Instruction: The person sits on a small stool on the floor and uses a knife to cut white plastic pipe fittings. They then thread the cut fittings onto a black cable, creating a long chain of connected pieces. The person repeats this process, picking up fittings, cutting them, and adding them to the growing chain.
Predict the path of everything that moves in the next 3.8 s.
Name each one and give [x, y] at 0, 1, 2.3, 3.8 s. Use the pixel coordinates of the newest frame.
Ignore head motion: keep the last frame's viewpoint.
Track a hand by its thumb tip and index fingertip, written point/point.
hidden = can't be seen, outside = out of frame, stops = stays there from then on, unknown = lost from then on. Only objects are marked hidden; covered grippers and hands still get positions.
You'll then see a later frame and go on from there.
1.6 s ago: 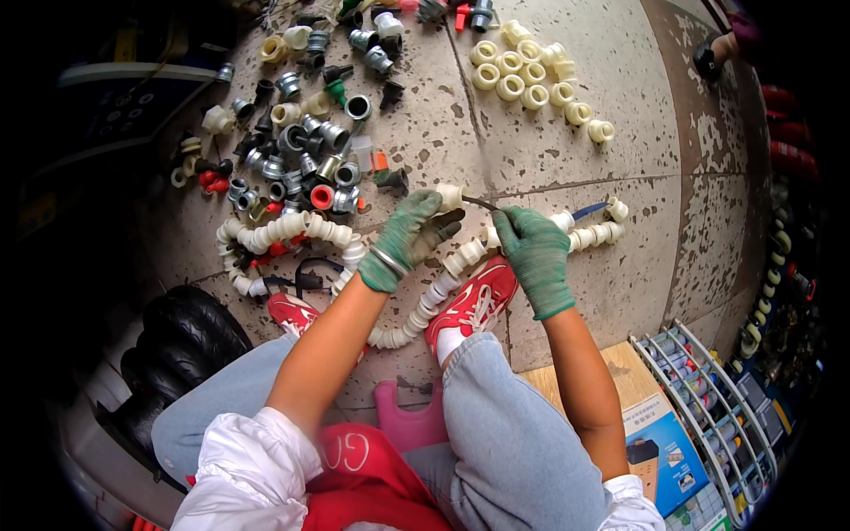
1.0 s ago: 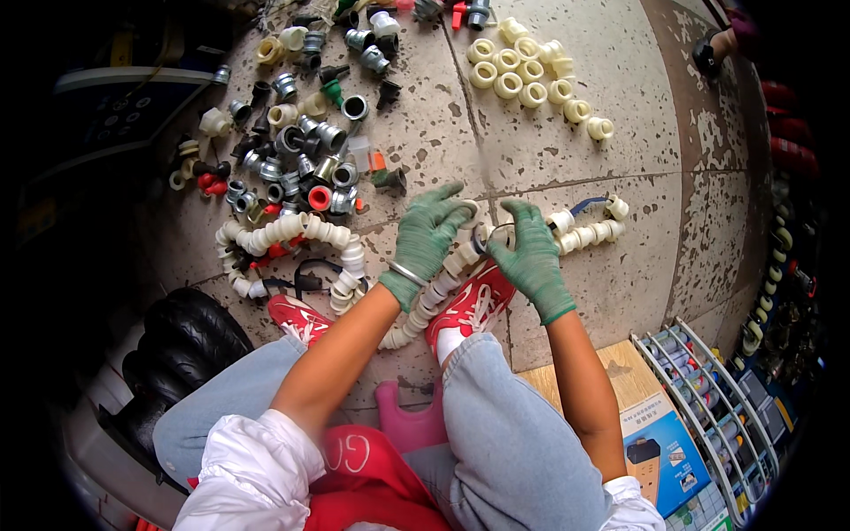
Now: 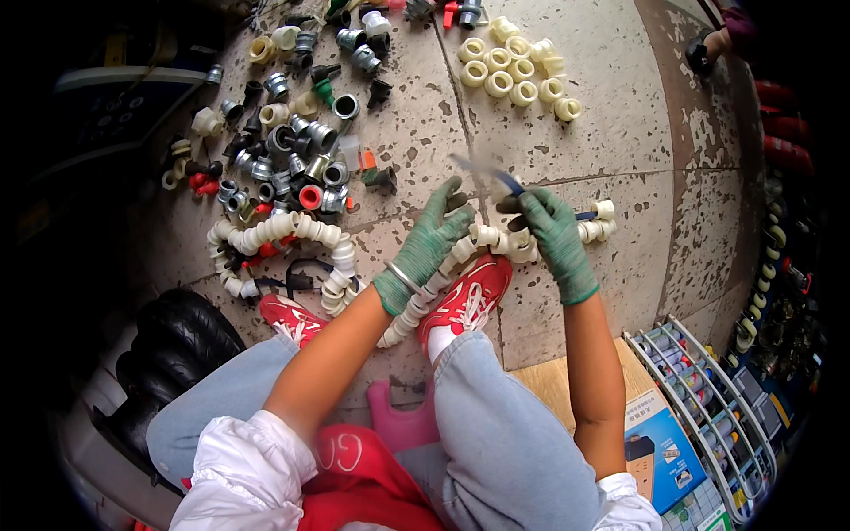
white plastic pipe fitting: [503, 194] [418, 188] [494, 215] hidden
white plastic pipe fitting: [567, 109] [567, 109] [567, 109] [451, 201]
left hand: [470, 210]/[466, 190] [396, 179]/[424, 179] [434, 159]/[435, 136] [427, 189]/[444, 175]
right hand: [525, 195]/[511, 194] [486, 239]/[483, 228] [516, 198]/[509, 190] [478, 220]/[476, 208]

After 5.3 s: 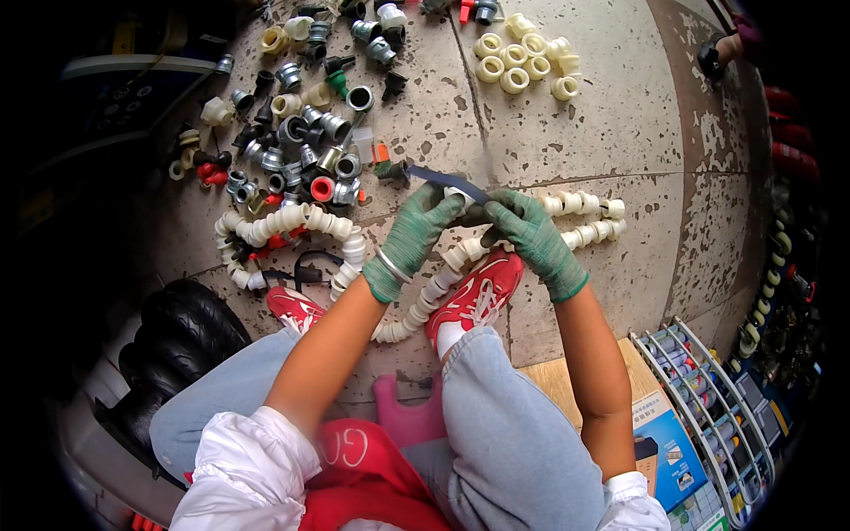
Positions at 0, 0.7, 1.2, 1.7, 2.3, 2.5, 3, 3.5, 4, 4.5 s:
white plastic pipe fitting: [458, 198] [420, 178] [453, 197] [448, 211] [493, 219] [489, 203] [472, 197] [473, 196] hidden hidden
white plastic pipe fitting: [514, 80] [514, 80] [514, 80] [514, 80] [514, 80] [514, 80] [490, 110] [467, 136] [434, 199] [415, 182]
left hand: [455, 193]/[457, 172] [392, 167]/[415, 166] [429, 180]/[437, 153] [440, 187]/[441, 165] [429, 149]/[427, 120] [461, 188]/[460, 169] [441, 186]/[441, 175] [417, 174]/[418, 163] [416, 185]/[444, 184] [410, 178]/[424, 162]
right hand: [493, 206]/[481, 201] [496, 222]/[491, 208] [485, 212]/[481, 203] [468, 238]/[483, 181] [492, 193]/[491, 182] [512, 118]/[515, 112] [493, 156]/[497, 154] [478, 158]/[471, 153] [463, 205]/[455, 202] [460, 253]/[448, 239]

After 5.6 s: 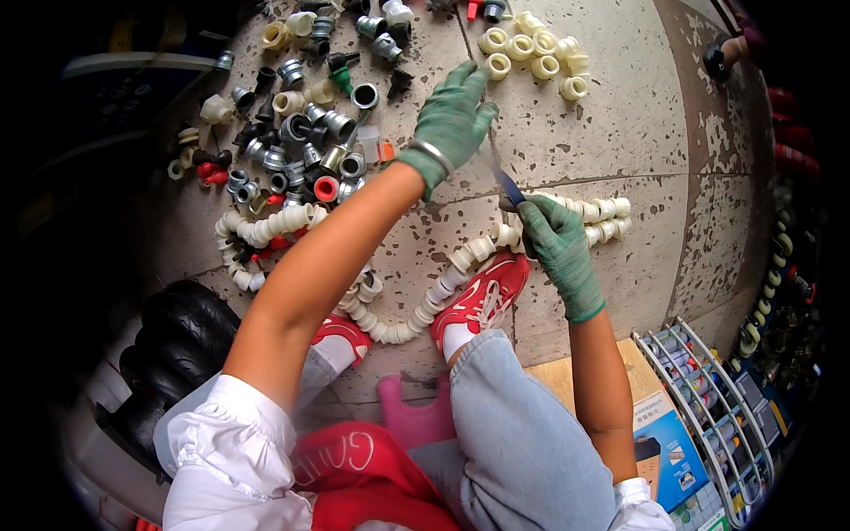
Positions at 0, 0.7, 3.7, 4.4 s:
dark strap strung with white fittings: [430, 305] [429, 303] [442, 446] outside
white plastic pipe fitting: [497, 65] [445, 165] [89, 441] hidden
left hand: [486, 93]/[488, 74] [423, 154]/[443, 155] [89, 440]/[92, 424] unknown

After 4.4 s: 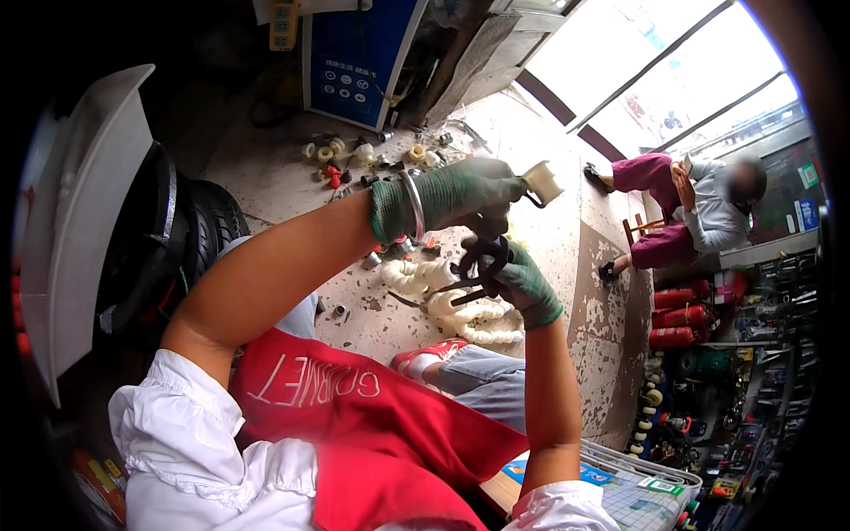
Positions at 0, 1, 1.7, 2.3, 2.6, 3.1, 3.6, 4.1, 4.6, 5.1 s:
dark strap strung with white fittings: [454, 300] [476, 285] [484, 297] [636, 332] [644, 400] [579, 360] [565, 344] [549, 341] stops
white plastic pipe fitting: [542, 183] [449, 234] [485, 275] hidden hidden hidden hidden [476, 309] stops
white plastic pipe fitting: [504, 231] [504, 231] [504, 231] [504, 231] [504, 231] [504, 231] [504, 231] [504, 231] [493, 234] [483, 236]
left hand: [525, 189]/[518, 201] [445, 196]/[448, 190] [606, 167]/[611, 182] [665, 234]/[658, 253] [600, 227]/[587, 242] [491, 306]/[479, 304] [483, 284]/[477, 288] [482, 287]/[478, 286] [510, 261]/[524, 247] [503, 277]/[505, 263]
right hand: [486, 262]/[467, 247] [557, 242]/[551, 240] [569, 267]/[558, 255] [782, 340]/[780, 338] [746, 336]/[748, 330] [563, 311]/[547, 315] [512, 324]/[510, 322] [507, 310]/[507, 308] [515, 325]/[512, 328] [511, 329]/[509, 331]

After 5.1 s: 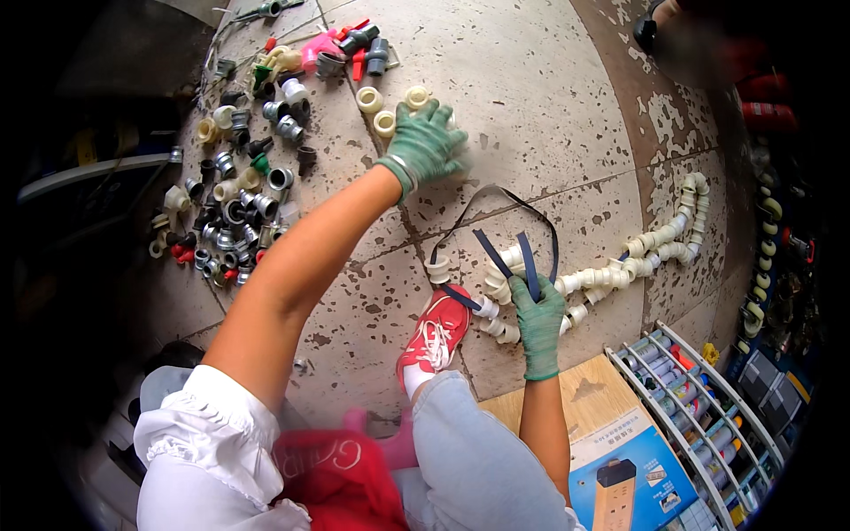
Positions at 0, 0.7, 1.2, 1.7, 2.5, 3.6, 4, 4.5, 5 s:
dark strap strung with white fittings: [600, 277] [573, 304] [542, 304] [549, 301] [554, 303] [540, 302] [551, 299] [536, 304] [539, 302]
white plastic pipe fitting: hidden hidden [364, 272] [395, 297] [402, 293] hidden hidden hidden hidden
white plastic pipe fitting: [386, 123] [356, 160] stops
white plastic pipe fitting: hidden [399, 197] [399, 197] [399, 197] hidden [379, 247] [400, 288] [398, 331] [399, 299]
left hand: [467, 166]/[459, 132] [400, 257]/[404, 240] [341, 273]/[353, 254] [373, 278]/[380, 257] [396, 192]/[404, 173] [361, 239]/[372, 231] [386, 269]/[396, 247] [383, 279]/[378, 253] [347, 244]/[352, 229]
right hand: [515, 281]/[515, 277] [463, 259]/[464, 256] [424, 304]/[428, 299] [418, 304]/[426, 299] [461, 289]/[464, 276] [424, 310]/[426, 303] [430, 305]/[432, 301] [415, 320]/[415, 314] [437, 299]/[439, 297]

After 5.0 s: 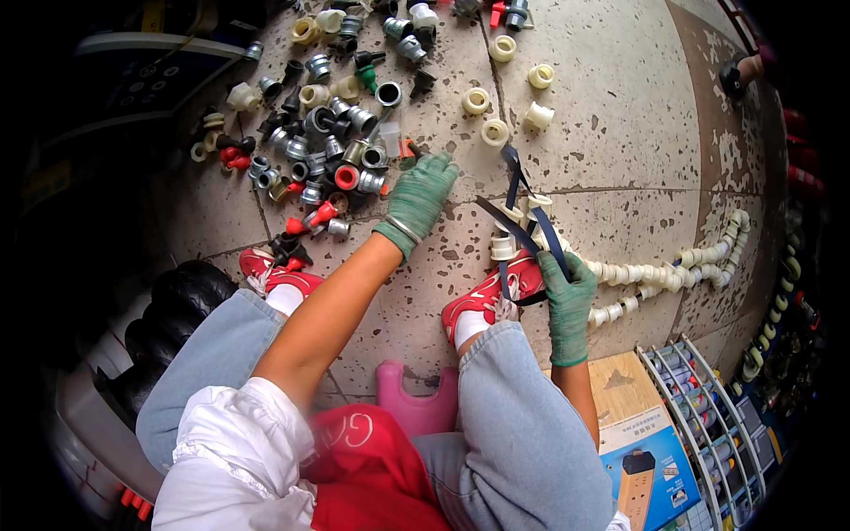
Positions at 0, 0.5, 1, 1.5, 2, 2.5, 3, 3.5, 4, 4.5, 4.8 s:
white plastic pipe fitting: [454, 186] [475, 197] [494, 215] [484, 207] [474, 192] [501, 219] [514, 235] [523, 279] hidden hidden hidden
white plastic pipe fitting: [494, 133] [494, 133] [494, 133] [494, 133] [494, 133] [494, 133] [494, 133] [497, 132] [463, 168] [473, 175] [491, 215]
left hand: [444, 181]/[454, 167] [458, 189]/[471, 178] [487, 217]/[487, 192] [466, 192]/[480, 186] [456, 183]/[465, 172] [486, 211]/[492, 191] [508, 233]/[515, 213] [492, 139]/[499, 120] [445, 142]/[464, 152] [454, 155]/[467, 156] [480, 183]/[491, 177]
right hand: [543, 254]/[542, 253] [542, 256]/[542, 261] [532, 257]/[529, 257] [534, 264]/[529, 261] [540, 253]/[541, 259] [527, 259]/[526, 263] [556, 246]/[555, 240] [563, 261]/[556, 257] [553, 258]/[556, 246] [528, 263]/[528, 255] [522, 257]/[522, 251]

